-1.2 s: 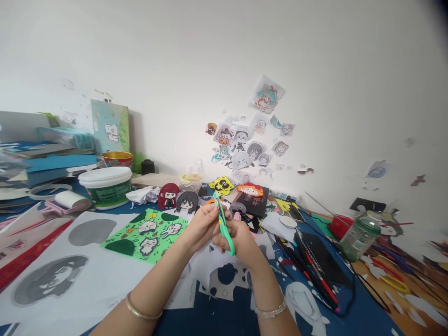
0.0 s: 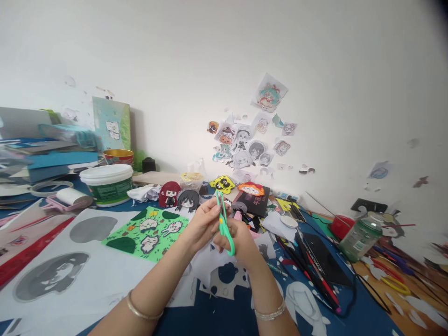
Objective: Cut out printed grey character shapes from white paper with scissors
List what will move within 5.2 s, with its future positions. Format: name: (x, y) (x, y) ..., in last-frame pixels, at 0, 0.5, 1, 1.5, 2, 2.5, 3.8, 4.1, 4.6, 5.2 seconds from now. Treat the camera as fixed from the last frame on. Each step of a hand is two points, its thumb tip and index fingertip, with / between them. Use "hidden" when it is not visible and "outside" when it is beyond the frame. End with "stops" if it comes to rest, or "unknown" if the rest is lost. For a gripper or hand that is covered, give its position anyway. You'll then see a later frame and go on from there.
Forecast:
green scissors: (224, 224) (224, 223) (224, 220) (225, 220) (240, 213) (252, 213) (232, 221) (233, 220) (232, 220) (238, 216)
small grey paper cutout: (219, 208) (219, 207) (221, 207) (221, 208) (225, 211) (235, 215) (228, 210) stops
left hand: (222, 207)/(225, 205) (222, 207)/(223, 206) (225, 203)/(224, 199) (223, 201)/(225, 206) (223, 202)/(223, 213) (238, 212)/(232, 225) (227, 208)/(225, 221) stops
right hand: (211, 242)/(216, 235) (210, 241)/(217, 236) (210, 234)/(217, 232) (209, 234)/(216, 229) (226, 219)/(231, 213) (237, 215)/(241, 208) (218, 238)/(224, 230) (219, 236)/(223, 228) (218, 236)/(220, 228) (222, 225)/(227, 218)

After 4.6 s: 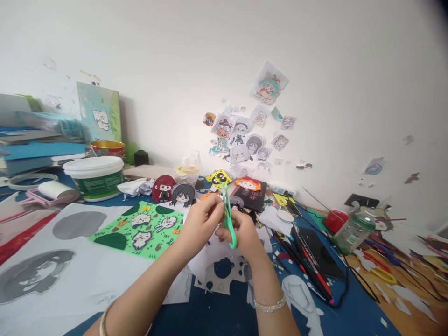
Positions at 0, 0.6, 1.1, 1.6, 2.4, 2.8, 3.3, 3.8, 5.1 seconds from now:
green scissors: (228, 216) (235, 211) (249, 207) (249, 206) (247, 206) (247, 206) (235, 220) (230, 228) (326, 212)
left hand: (222, 204)/(219, 217) (224, 204)/(222, 217) (229, 210)/(228, 222) (227, 212)/(226, 221) (229, 212)/(228, 222) (228, 213)/(228, 223) (222, 205)/(218, 216) (220, 213)/(212, 224) (249, 287)/(248, 300)
right hand: (213, 232)/(216, 223) (218, 220)/(224, 213) (234, 211)/(238, 204) (235, 210)/(240, 203) (234, 211)/(238, 202) (234, 212)/(238, 202) (222, 236)/(225, 227) (217, 250)/(222, 240) (298, 206)/(302, 202)

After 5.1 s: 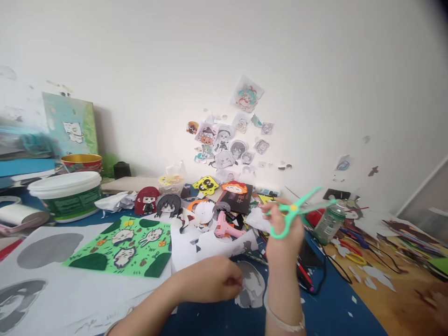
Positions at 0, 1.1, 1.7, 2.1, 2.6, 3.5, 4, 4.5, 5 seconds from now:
green scissors: (294, 210) (309, 302) (318, 298) (324, 295) (332, 291) (184, 226) (196, 251) (170, 281) (166, 289)
white paper with printed grey long-haired character: (199, 245) (199, 245) (199, 245) (199, 245) (216, 232) (162, 221) (137, 236) (143, 242) (143, 245)
left hand: (234, 288)/(233, 301) (258, 274)/(253, 266) unknown
right hand: (271, 207)/(276, 203) (285, 301)/(290, 283) unknown

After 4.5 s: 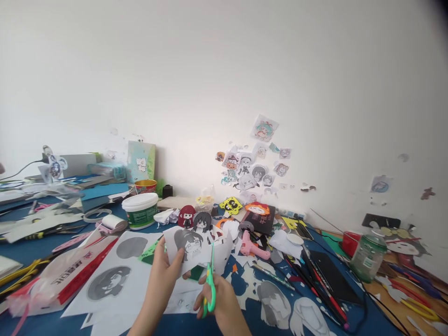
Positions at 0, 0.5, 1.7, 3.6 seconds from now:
green scissors: (211, 279) (210, 282) (220, 275) (193, 309)
white paper with printed grey long-haired character: (189, 247) (190, 250) (197, 254) (172, 263)
white paper offcut with grey shapes: hidden hidden (228, 245) (216, 255)
left hand: (187, 246)/(172, 234) (194, 249)/(189, 251) (201, 256)/(189, 242) (170, 264)/(159, 259)
right hand: (201, 280)/(195, 286) (201, 287)/(201, 288) (211, 277)/(206, 279) (216, 278)/(221, 251)

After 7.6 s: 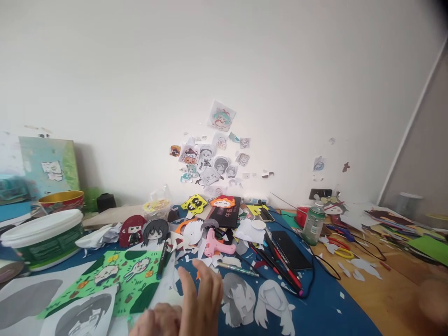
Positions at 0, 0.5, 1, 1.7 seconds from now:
right hand: (175, 316)/(182, 274) (257, 289)/(251, 282) (260, 292)/(257, 288) (266, 305)/(262, 299)

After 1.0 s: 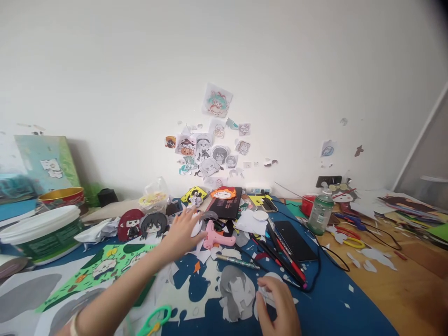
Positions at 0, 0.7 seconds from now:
left hand: (209, 234)/(205, 214) (220, 303)/(226, 303)
right hand: (257, 288)/(254, 282) (264, 298)/(260, 292)

